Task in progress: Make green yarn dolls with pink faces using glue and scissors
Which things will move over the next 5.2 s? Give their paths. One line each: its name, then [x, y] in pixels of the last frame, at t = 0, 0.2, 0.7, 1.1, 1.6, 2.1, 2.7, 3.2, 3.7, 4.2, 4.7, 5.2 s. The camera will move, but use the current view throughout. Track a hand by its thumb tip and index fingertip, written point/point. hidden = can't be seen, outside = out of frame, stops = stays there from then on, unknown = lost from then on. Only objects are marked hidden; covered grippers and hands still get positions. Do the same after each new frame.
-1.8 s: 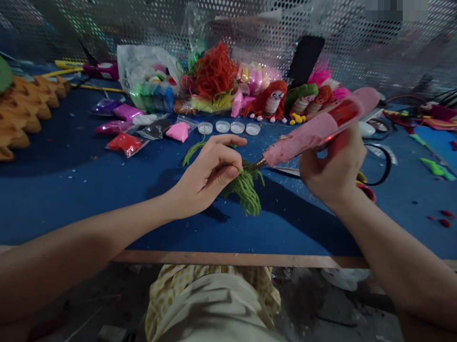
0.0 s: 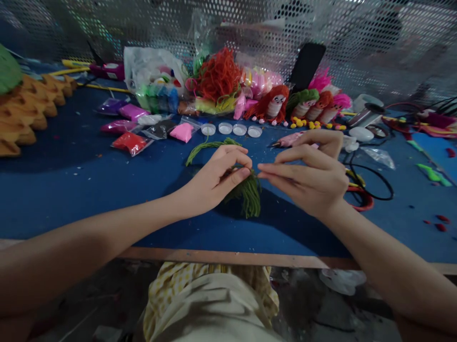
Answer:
green yarn doll with pink face: [243, 186] [246, 188] [243, 185] [233, 159] [237, 160] [243, 171] [243, 173] [246, 174] [248, 175] [248, 175] [248, 175] [248, 169]
left hand: [247, 171]/[248, 173] [252, 176]/[254, 178] [247, 175]/[252, 156] [236, 151]/[224, 125] [238, 158]/[224, 127] [248, 179]/[238, 141] [251, 186]/[244, 143] [252, 186]/[242, 140] [252, 185]/[241, 139] [253, 187]/[241, 141] [252, 185]/[239, 140] [249, 185]/[235, 140]
right hand: [264, 166]/[261, 164] [262, 173]/[255, 175] [273, 165]/[270, 168] [277, 171]/[277, 174] [276, 162]/[275, 167] [264, 172]/[262, 177] [261, 173]/[258, 178] [264, 174]/[262, 174] [265, 173]/[260, 175] [262, 175]/[253, 179] [267, 177]/[254, 178] [259, 176]/[258, 174]

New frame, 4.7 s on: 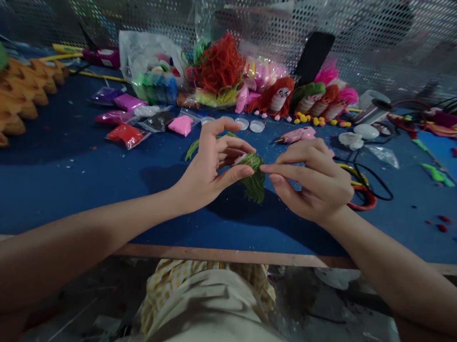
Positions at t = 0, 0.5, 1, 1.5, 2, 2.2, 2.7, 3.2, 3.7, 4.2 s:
green yarn doll with pink face: [251, 171] [251, 164] [251, 165] [250, 166] [250, 167] [250, 170] [249, 176] [252, 188] [251, 189] [258, 184]
left hand: [254, 181]/[242, 133] [252, 182]/[238, 133] [253, 185]/[245, 138] [253, 181]/[242, 136] [254, 181]/[242, 138] [251, 163]/[233, 130] [252, 168]/[238, 126] [252, 181]/[251, 148] [249, 184]/[255, 156] [260, 194]/[263, 165]
right hand: [271, 173]/[257, 174] [262, 172]/[262, 170] [264, 172]/[262, 171] [265, 170]/[258, 175] [266, 168]/[261, 172] [281, 159]/[286, 162] [264, 168]/[263, 161] [257, 176]/[253, 180] [257, 180]/[251, 185] [267, 170]/[262, 170]

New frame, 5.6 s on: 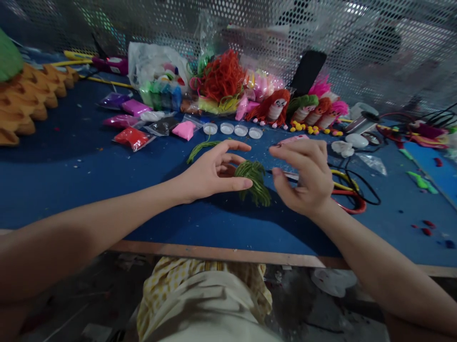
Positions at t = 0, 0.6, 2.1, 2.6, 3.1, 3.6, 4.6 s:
green yarn doll with pink face: [251, 179] [253, 194] [252, 193] [246, 171] [245, 161] [244, 167] [245, 158]
left hand: [255, 187]/[248, 152] [257, 200]/[256, 166] [256, 195]/[259, 162] [249, 173]/[245, 141] [249, 174]/[242, 135] [249, 175]/[242, 143] [254, 170]/[239, 152]
right hand: [276, 169]/[264, 154] [260, 182]/[257, 179] [254, 193]/[251, 185] [259, 191]/[255, 193] [254, 175]/[257, 171] [254, 175]/[255, 177] [276, 161]/[266, 160]

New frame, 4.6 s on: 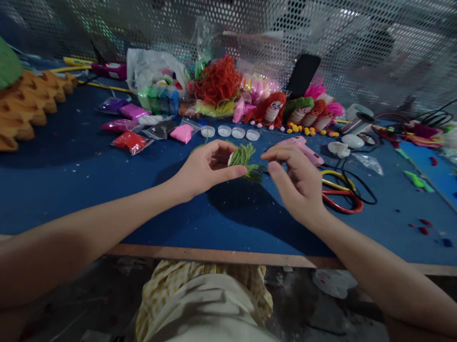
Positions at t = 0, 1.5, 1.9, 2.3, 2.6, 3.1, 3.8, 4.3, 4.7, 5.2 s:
green yarn doll with pink face: [243, 161] [239, 161] [240, 169] [241, 168] [241, 169] [243, 170] [239, 167] [234, 175] stops
bundle of long green yarn strands: [196, 150] [196, 150] [196, 150] [196, 150] [196, 150] [196, 150] [196, 150] [196, 150] [196, 150] [205, 139]
left hand: [251, 173]/[237, 154] [238, 161]/[230, 136] [245, 172]/[235, 140] [242, 168]/[233, 139] [243, 178]/[239, 140] [242, 184]/[242, 144] [236, 165]/[229, 141] [232, 167]/[234, 140] [195, 144]/[207, 131] [200, 139]/[207, 130]
right hand: [272, 163]/[263, 163] [243, 187]/[247, 178] [244, 180]/[243, 182] [233, 194]/[242, 196] [249, 172]/[249, 183] [244, 178]/[252, 189] [237, 198]/[244, 203] [259, 169]/[269, 161] [267, 157]/[282, 148] [268, 158]/[283, 146]

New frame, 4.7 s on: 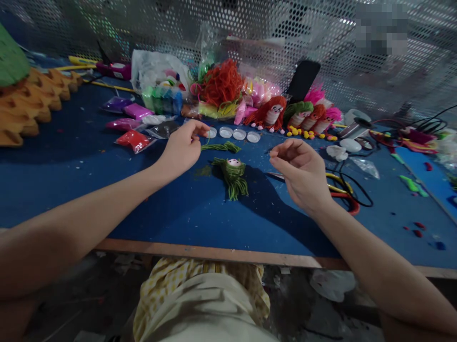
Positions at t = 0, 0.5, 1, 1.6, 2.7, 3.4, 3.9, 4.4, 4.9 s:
bundle of long green yarn strands: [210, 147] [209, 139] [244, 163] [246, 179] [244, 176] [241, 167] [242, 168] [204, 136] [198, 139]
single green yarn strand: hidden hidden hidden hidden hidden hidden hidden [256, 156] [264, 165]
left hand: [197, 144]/[209, 132] [202, 139]/[209, 131] [243, 167]/[243, 152] [250, 187]/[248, 157] [249, 188]/[248, 166] [255, 175]/[245, 176] [254, 179]/[245, 180] [211, 136]/[207, 135] [247, 173]/[247, 168]
right hand: [268, 158]/[282, 150] [269, 159]/[283, 148] [251, 173]/[247, 169] [245, 180]/[246, 181] [260, 167]/[261, 166] [265, 159]/[263, 154] [249, 175]/[250, 175] [277, 153]/[279, 158] [264, 166]/[267, 165]

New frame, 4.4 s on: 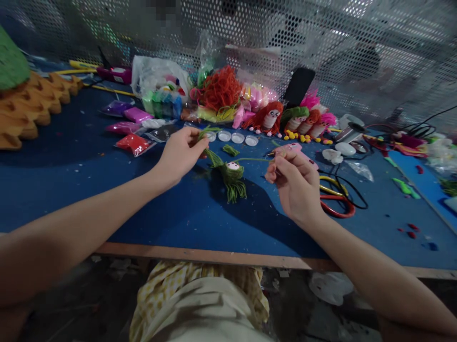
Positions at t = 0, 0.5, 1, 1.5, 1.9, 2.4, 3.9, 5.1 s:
single green yarn strand: [254, 160] [262, 169] [255, 175] [253, 174] [250, 178] [251, 173] [252, 176] [253, 183]
left hand: [211, 139]/[206, 139] [246, 176]/[246, 171] [253, 183]/[248, 181] [252, 176]/[250, 174] [252, 179]/[247, 182] [252, 180]/[248, 166] [259, 192]/[251, 194] [258, 194]/[249, 197]
right hand: [274, 157]/[276, 162] [262, 169]/[266, 168] [256, 177]/[259, 174] [267, 168]/[259, 182] [251, 181]/[246, 174] [253, 177]/[252, 178] [252, 176]/[249, 181] [255, 173]/[259, 178]

